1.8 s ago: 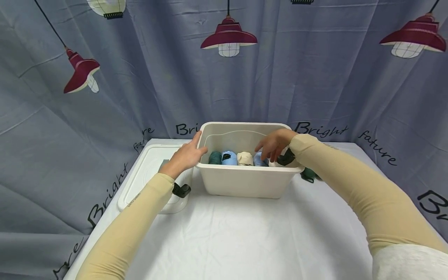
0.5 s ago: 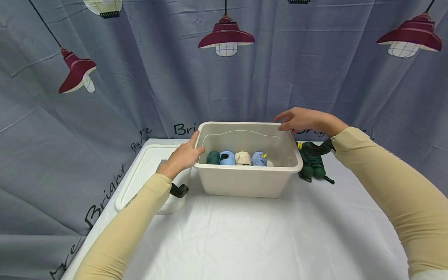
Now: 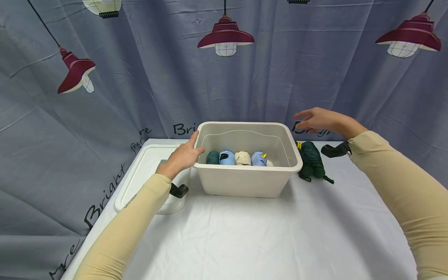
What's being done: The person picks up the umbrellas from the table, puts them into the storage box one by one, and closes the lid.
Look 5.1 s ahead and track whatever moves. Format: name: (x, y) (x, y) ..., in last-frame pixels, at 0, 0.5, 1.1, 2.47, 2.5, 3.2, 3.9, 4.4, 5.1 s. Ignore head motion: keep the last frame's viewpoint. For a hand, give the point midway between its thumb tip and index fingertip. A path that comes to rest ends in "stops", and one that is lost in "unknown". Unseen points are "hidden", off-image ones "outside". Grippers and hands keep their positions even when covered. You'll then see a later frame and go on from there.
dark green folded umbrella: (314, 159) (314, 159) (314, 159) (313, 157) (313, 157) (316, 157) (322, 154) (322, 149) (317, 142)
right hand: (298, 122) (312, 127) (318, 137) (318, 150) (318, 150) (321, 149) (325, 144) (325, 138) (319, 130)

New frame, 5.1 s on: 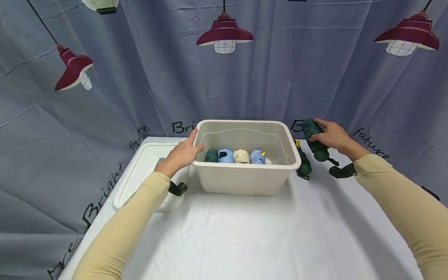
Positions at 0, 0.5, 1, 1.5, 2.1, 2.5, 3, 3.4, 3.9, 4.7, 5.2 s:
dark green folded umbrella: (316, 140) (307, 134) (297, 133) (284, 136) (276, 145) (274, 152) (273, 156) (271, 157) stops
right hand: (318, 128) (308, 122) (297, 120) (281, 126) (272, 139) (275, 151) (275, 155) (273, 158) (273, 162) (268, 146) (274, 133)

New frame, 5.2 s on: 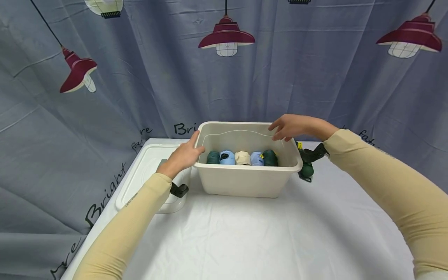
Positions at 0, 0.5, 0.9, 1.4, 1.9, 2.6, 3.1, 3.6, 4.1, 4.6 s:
right hand: (275, 135) (292, 125) (300, 128) (304, 135) (306, 141) (303, 146) stops

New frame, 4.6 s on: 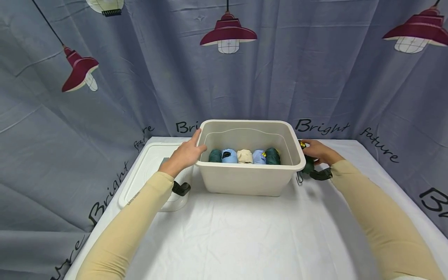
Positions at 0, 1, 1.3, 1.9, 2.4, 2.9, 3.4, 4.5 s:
dark green folded umbrella with yellow tag: (307, 156) (307, 147) (309, 142) (313, 134) (310, 130) (299, 130) (285, 133) (265, 141)
right hand: (306, 146) (311, 136) (313, 131) (316, 121) (312, 116) (299, 117) (283, 121) (260, 135)

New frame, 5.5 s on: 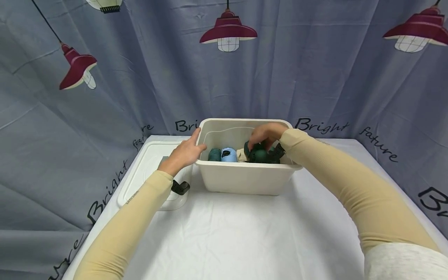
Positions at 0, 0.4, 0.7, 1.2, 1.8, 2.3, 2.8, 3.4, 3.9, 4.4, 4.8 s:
left hand: (208, 135) (208, 135) (208, 135) (208, 135) (208, 135) (208, 136) (208, 135) (206, 133) (186, 140) (173, 150) (170, 156)
right hand: (256, 151) (260, 156) (261, 156) (259, 143) (266, 139) (284, 136) (294, 137) (298, 138) stops

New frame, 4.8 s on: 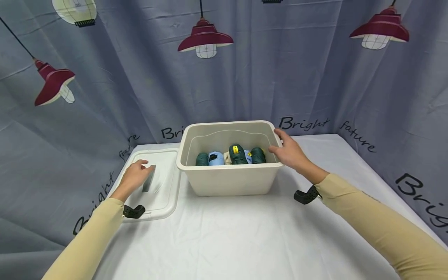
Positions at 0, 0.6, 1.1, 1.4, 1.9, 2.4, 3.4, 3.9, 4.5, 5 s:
white box lid with grey handle: (148, 179) (148, 179) (150, 178) (150, 178) (151, 178) (148, 169) (139, 145) (142, 136) (159, 131) (176, 131)
left hand: (155, 164) (151, 173) (155, 175) (155, 176) (157, 175) (154, 165) (145, 141) (148, 131) (165, 126) (182, 125)

